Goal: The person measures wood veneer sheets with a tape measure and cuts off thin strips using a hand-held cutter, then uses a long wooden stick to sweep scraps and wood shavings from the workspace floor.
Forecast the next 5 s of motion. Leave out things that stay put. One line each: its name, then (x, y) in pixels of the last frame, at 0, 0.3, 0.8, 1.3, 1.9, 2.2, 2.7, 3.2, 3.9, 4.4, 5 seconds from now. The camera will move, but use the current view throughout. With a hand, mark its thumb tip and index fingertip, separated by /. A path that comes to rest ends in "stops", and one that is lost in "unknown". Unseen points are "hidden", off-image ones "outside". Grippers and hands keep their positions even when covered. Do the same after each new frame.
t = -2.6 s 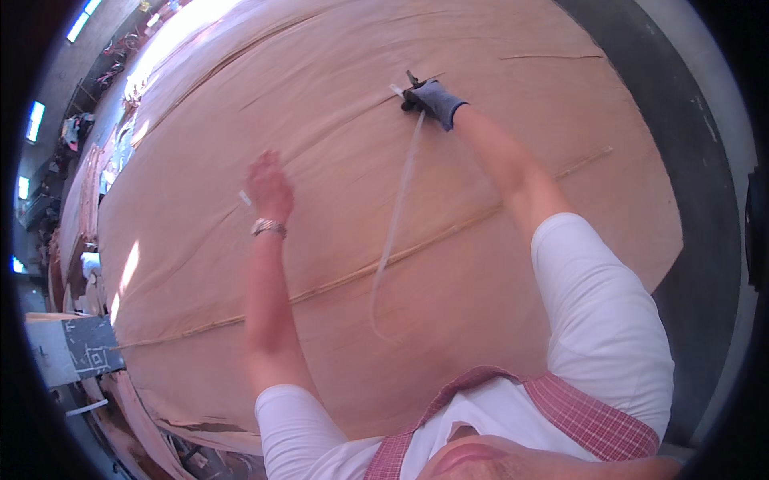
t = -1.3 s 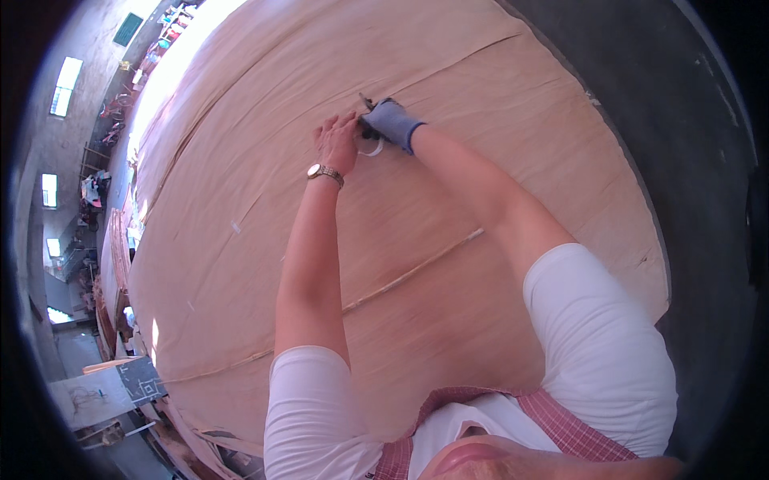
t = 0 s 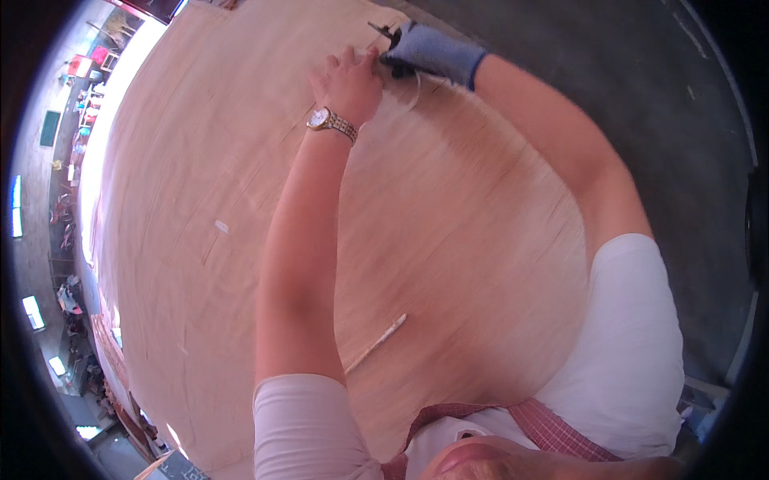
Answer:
small hand-held cutter: (386, 32) (621, 98) (728, 303) (635, 357) (597, 369) (603, 376) (573, 418) outside outside outside (408, 478)
white tape strip: (415, 96) (518, 164) (700, 284) (652, 374) hidden hidden hidden hidden outside outside outside
large veneer sheet: (348, 228) (348, 228) (438, 329) (480, 415) (507, 402) (521, 387) (467, 412) (436, 417) outside outside (370, 479)
left hand: (365, 79)/(364, 53) (285, 132)/(281, 95) (539, 359)/(554, 328) (591, 338)/(607, 309) (584, 352)/(600, 322) (585, 353)/(602, 324) (588, 353)/(604, 325) (542, 349)/(515, 338) outside outside outside
right hand: (371, 63)/(384, 66) (625, 118)/(613, 113) (725, 308)/(727, 304) (630, 370)/(632, 364) (598, 379)/(599, 370) (606, 384)/(606, 374) (582, 419)/(578, 410) outside/(548, 457) outside outside (424, 475)/(411, 475)

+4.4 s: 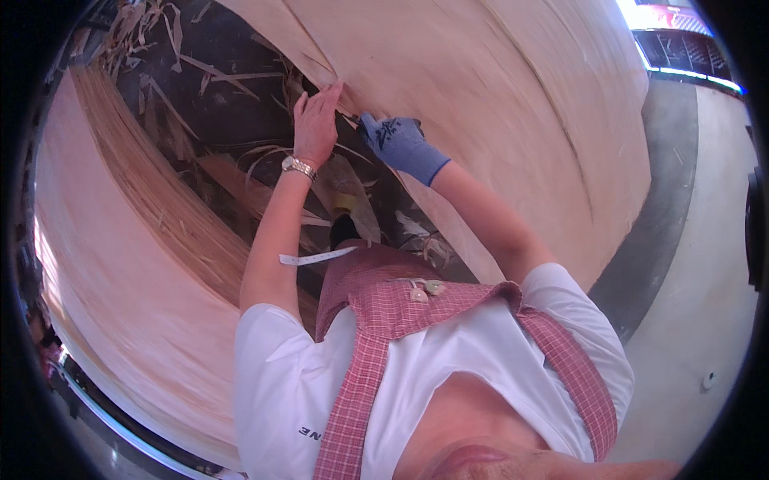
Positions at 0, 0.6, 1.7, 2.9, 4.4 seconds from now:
small hand-held cutter: (353, 120) (383, 143) (461, 259) (479, 208) (200, 15)
white tape strip: (315, 258) (297, 248) (358, 293) (307, 241) (225, 149)
long thin veneer strip: (320, 79) (347, 118) (395, 199) (309, 148) (195, 79)
large veneer sheet: (505, 120) (503, 125) (503, 125) (503, 125) outside
left hand: (334, 112)/(342, 84) (338, 103)/(347, 89) (389, 174)/(382, 183) (317, 143)/(315, 148) (209, 83)/(216, 83)
right hand: (371, 136)/(378, 125) (402, 166)/(401, 149) (467, 272)/(471, 265) (479, 219)/(479, 214) (207, 19)/(207, 3)

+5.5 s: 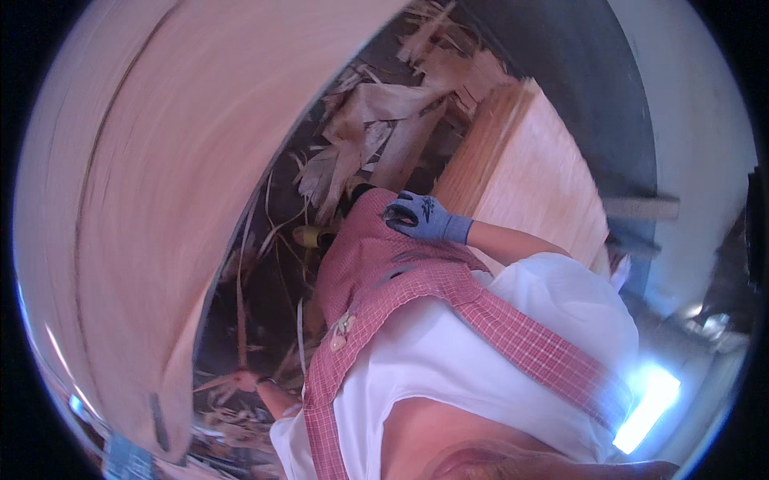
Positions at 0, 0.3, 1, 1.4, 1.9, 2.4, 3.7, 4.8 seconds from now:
small hand-held cutter: (386, 216) (405, 207) (367, 154) (344, 121) (451, 147) hidden hidden (49, 209)
white tape strip: (300, 336) (307, 303) (361, 111) (334, 122) (305, 135) (324, 235) (193, 421) (211, 431)
long thin veneer strip: (242, 348) (262, 217) hidden hidden hidden hidden hidden hidden
wide veneer offcut: (373, 108) (373, 108) (373, 108) (372, 98) (431, 112) (568, 290) (47, 303) (75, 346)
left hand: (242, 340)/(241, 339) (271, 253)/(260, 241) (335, 47)/(316, 10) (350, 41)/(315, 4) (331, 43)/(321, 7) (411, 132)/(408, 171) unknown
right hand: (394, 228)/(390, 213) (413, 216)/(411, 205) (367, 159)/(366, 159) (340, 125)/(339, 128) (435, 150)/(433, 145) (670, 354)/(674, 341) unknown

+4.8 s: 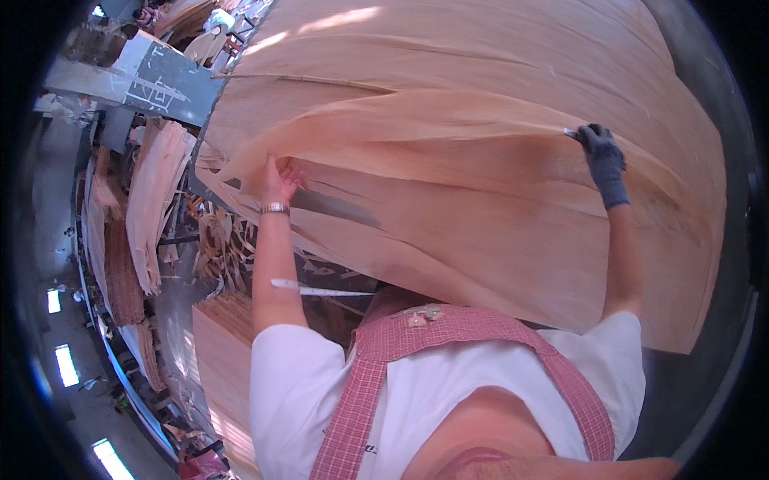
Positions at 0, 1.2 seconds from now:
small hand-held cutter: (571, 133) (576, 241)
white tape strip: (318, 292) (237, 258)
wide veneer offcut: (433, 134) (339, 126)
left hand: (270, 151)/(285, 158) (203, 141)/(209, 142)
right hand: (584, 137)/(583, 130) (583, 256)/(587, 235)

